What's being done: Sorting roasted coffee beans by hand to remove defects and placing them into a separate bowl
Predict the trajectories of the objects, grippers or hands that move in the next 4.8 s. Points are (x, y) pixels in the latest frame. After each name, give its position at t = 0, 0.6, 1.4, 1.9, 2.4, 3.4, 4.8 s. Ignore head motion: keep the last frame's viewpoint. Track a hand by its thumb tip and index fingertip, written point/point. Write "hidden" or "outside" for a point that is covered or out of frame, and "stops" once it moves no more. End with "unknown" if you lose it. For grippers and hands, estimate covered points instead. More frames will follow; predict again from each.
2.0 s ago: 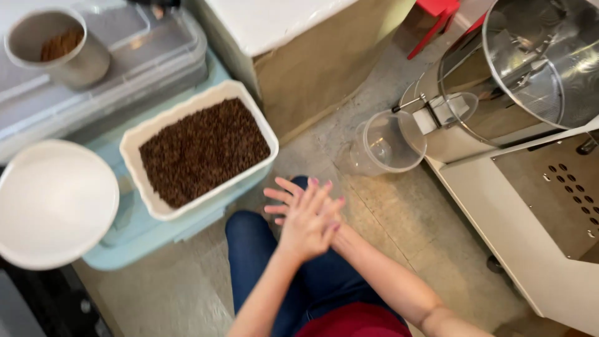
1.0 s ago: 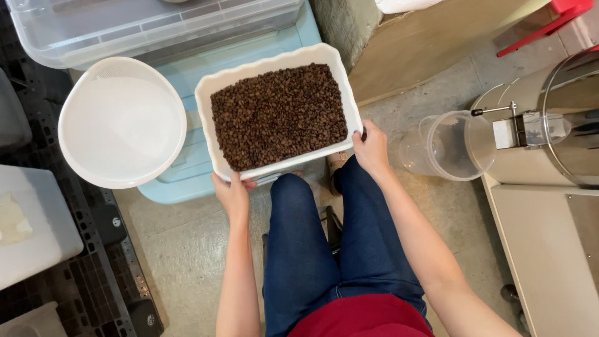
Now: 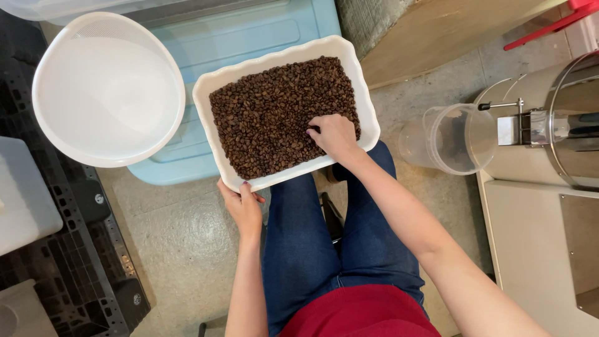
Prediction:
white rectangular tray of roasted coffee beans: (285, 114) (283, 116) (284, 133) (294, 139) (284, 136) (283, 139) (277, 135)
left hand: (244, 182)/(231, 169) (245, 186)/(233, 172) (243, 201)/(231, 187) (249, 198)/(242, 188) (254, 205)/(247, 195) (257, 206)/(246, 197) (251, 203)/(256, 193)
right hand: (314, 130)/(311, 125) (300, 123)/(297, 119) (285, 144)/(276, 147) (288, 159)/(280, 156) (305, 150)/(300, 157) (276, 159)/(268, 156) (289, 125)/(261, 135)

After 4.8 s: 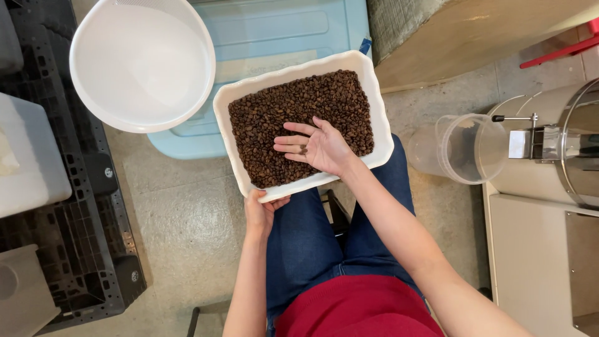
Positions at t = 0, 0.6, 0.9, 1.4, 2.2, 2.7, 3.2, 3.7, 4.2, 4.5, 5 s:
left hand: (263, 191)/(266, 182) (265, 192)/(267, 187) (262, 188)/(262, 181) (276, 182)/(273, 178) (277, 185)/(275, 178) (278, 187)/(277, 180) (278, 185)/(277, 178) (278, 184)/(278, 178) (278, 183)/(280, 177) (281, 183)/(283, 179) (281, 184)/(285, 180)
right hand: (314, 118)/(285, 124) (318, 112)/(315, 108) (317, 110)/(314, 109) (313, 111)/(309, 107) (315, 111)/(307, 114) (293, 115)/(288, 116) (294, 132)/(285, 136) (274, 129)/(268, 131) (282, 125)/(283, 123) (261, 131)/(254, 130) (265, 129)/(259, 134)

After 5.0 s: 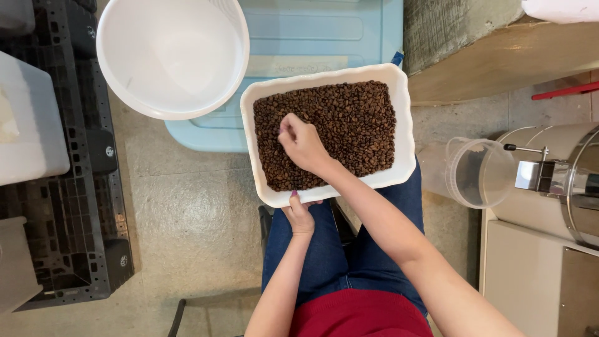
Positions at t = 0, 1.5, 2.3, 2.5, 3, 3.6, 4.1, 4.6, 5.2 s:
right hand: (287, 131)/(281, 136) (323, 133)/(312, 137) (309, 138)/(302, 145) (300, 141)/(291, 142) (298, 138)/(293, 142) (295, 159)/(289, 156) (312, 138)/(307, 141) (302, 117)/(297, 113) (313, 120)/(307, 123)

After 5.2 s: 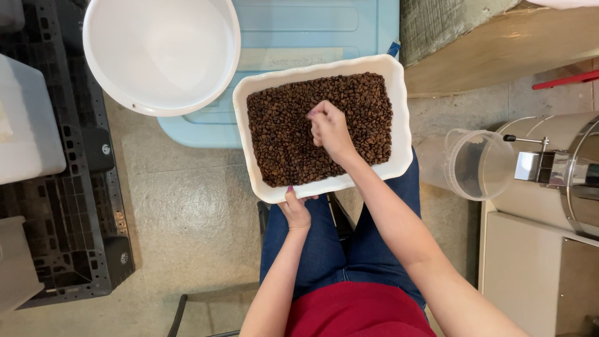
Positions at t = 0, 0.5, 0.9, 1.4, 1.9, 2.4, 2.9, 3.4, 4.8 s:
right hand: (313, 116)/(307, 119) (292, 163)/(285, 159) (292, 159)/(288, 158) (310, 143)/(302, 150) (312, 144)/(305, 145) (305, 140)/(300, 137) (303, 136)/(299, 136) (275, 108)/(279, 117) (317, 120)/(320, 113)

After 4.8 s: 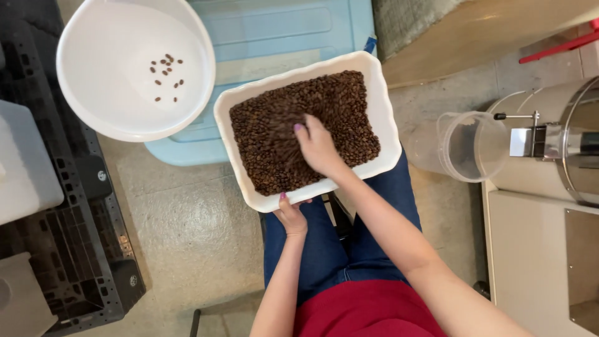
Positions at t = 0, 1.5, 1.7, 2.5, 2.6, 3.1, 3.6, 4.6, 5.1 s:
right hand: (297, 124)/(301, 116) (315, 147)/(311, 141) (315, 147)/(311, 142) (320, 142)/(312, 140) (312, 142)/(305, 140) (275, 123)/(263, 117) (276, 125)/(267, 123) (322, 127)/(317, 128) (329, 131)/(326, 134)

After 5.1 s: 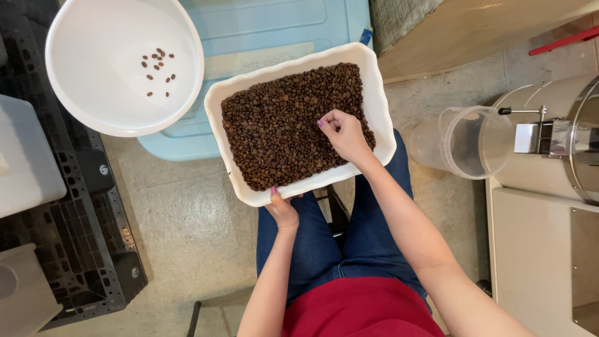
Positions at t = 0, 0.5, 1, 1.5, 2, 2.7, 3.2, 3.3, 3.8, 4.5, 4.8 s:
right hand: (323, 123)/(319, 127) (305, 58)/(305, 64) outside (304, 120)/(297, 119) (305, 122)/(306, 122) (328, 110)/(324, 114) (317, 101)/(314, 104) (319, 98)/(317, 103) (301, 110)/(296, 104) (293, 103)/(284, 99) (292, 98)/(287, 99)

